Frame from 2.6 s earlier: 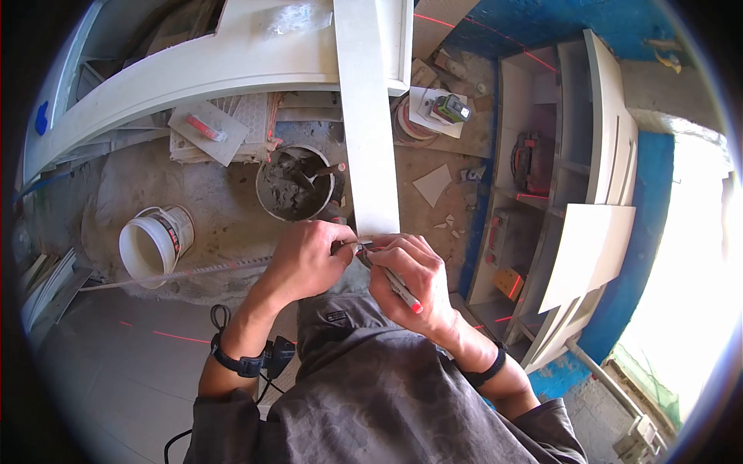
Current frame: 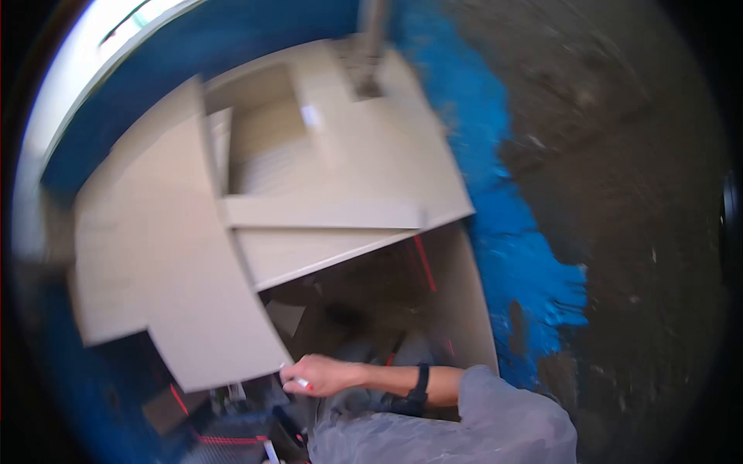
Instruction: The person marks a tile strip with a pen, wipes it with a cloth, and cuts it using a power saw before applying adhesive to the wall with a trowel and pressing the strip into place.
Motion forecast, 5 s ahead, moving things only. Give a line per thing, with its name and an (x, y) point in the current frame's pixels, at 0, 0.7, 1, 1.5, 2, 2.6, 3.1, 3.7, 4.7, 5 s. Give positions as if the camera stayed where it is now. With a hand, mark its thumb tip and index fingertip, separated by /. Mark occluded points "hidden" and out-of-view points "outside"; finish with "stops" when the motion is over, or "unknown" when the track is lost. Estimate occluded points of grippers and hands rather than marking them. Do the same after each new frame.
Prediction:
marker pen with red end: (298, 380) outside outside outside stops
left hand: (275, 459)/(282, 462) outside outside outside stops
right hand: (287, 389)/(292, 384) outside outside outside outside stops

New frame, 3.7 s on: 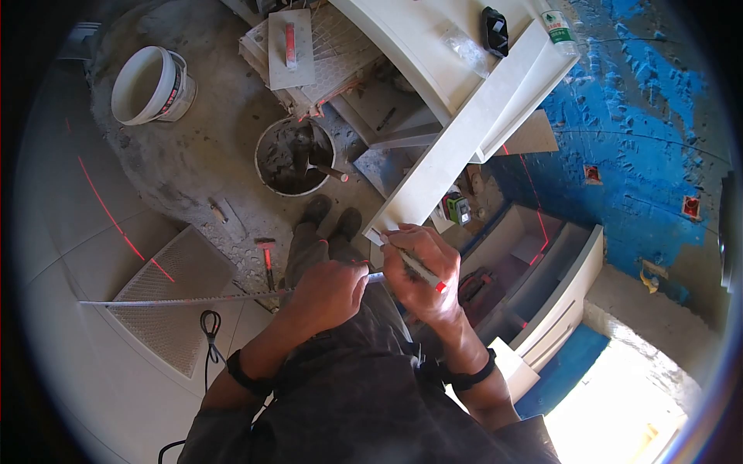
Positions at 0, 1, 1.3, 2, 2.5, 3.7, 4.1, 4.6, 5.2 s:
marker pen with red end: (418, 267) (419, 267) (419, 267) (419, 266) (463, 277) (472, 365) (465, 359) (511, 326) (557, 253)
flexible measuring tape strip: (230, 298) (231, 297) (232, 297) (231, 295) (228, 301) outside outside outside outside
left hand: (366, 279)/(358, 282) (364, 280)/(357, 280) (365, 279)/(357, 279) (364, 278)/(355, 281) (377, 293)/(361, 293) (511, 191)/(485, 157) (410, 42)/(404, 27) (511, 40)/(511, 37) (530, 32)/(530, 32)
right hand: (391, 249)/(394, 242) (389, 250)/(394, 243) (390, 251)/(395, 245) (389, 247)/(394, 239) (447, 242)/(445, 230) (477, 355)/(473, 352) (465, 347)/(463, 345) (521, 306)/(515, 298) (559, 238)/(559, 235)

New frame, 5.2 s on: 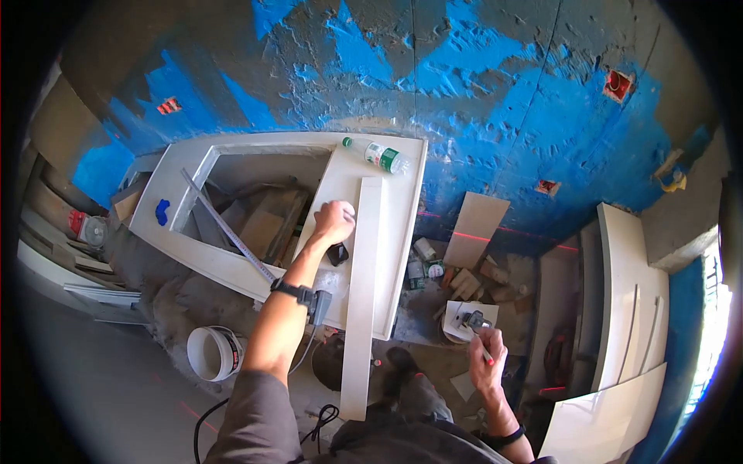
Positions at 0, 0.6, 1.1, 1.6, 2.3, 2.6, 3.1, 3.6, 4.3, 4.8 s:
long white tile strip: (362, 295) (362, 295) (364, 294) (385, 258) (179, 308) (180, 292) (151, 374) (112, 364) (88, 297) (82, 236)
marker pen with red end: (484, 351) (410, 319) hidden hidden hidden hidden hidden hidden hidden hidden
blue cloth: (161, 211) (161, 211) (161, 211) (161, 211) (161, 211) (161, 211) (161, 211) (161, 211) (175, 207) (77, 217)
small pen cap: (349, 216) (363, 298) hidden hidden hidden hidden hidden hidden hidden hidden
left hand: (348, 219)/(351, 215) (347, 292)/(353, 288) (361, 332)/(332, 320) (353, 365)/(334, 353) (213, 418)/(193, 396) (198, 421)/(201, 419) (128, 366)/(133, 366) (97, 357)/(99, 355) (72, 291)/(75, 288) (74, 226)/(79, 220)
right hand: (477, 340)/(478, 336) (412, 312)/(403, 313) (399, 284)/(395, 279) (384, 278)/(385, 256) (161, 394)/(162, 378) (175, 355)/(172, 347) (140, 377)/(133, 362) (134, 330)/(138, 330) (176, 214)/(180, 200) (78, 223)/(80, 218)

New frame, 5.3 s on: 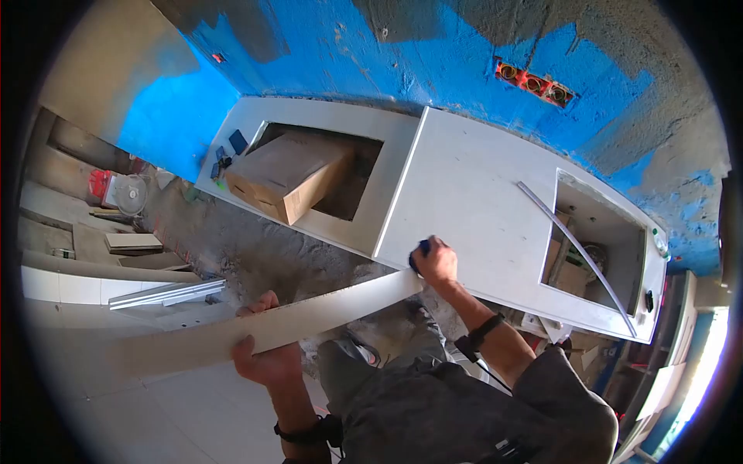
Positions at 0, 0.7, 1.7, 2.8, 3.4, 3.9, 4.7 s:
long white tile strip: (273, 328) (350, 282) (304, 285) (350, 226) (294, 312) (248, 378) (208, 319)
blue cloth: (419, 256) (339, 306) (450, 264) (346, 287) (435, 154) (399, 231) hidden
left hand: (249, 338)/(250, 314) (256, 309)/(271, 286) (245, 294)/(267, 266) (312, 249)/(344, 251) (286, 341)/(287, 331) (247, 367)/(250, 370) (207, 311)/(206, 312)
right hand: (416, 245)/(426, 245) (343, 322)/(318, 297) (338, 297)/(334, 254) (354, 283)/(341, 287) (443, 152)/(454, 151) (313, 267)/(315, 256) (243, 228)/(250, 224)

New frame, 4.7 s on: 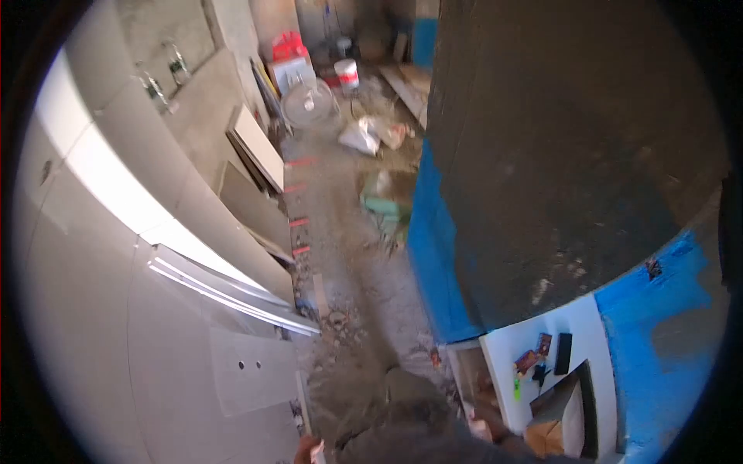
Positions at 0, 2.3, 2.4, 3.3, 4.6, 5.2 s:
long white tile strip: (313, 447) hidden hidden (472, 117) stops

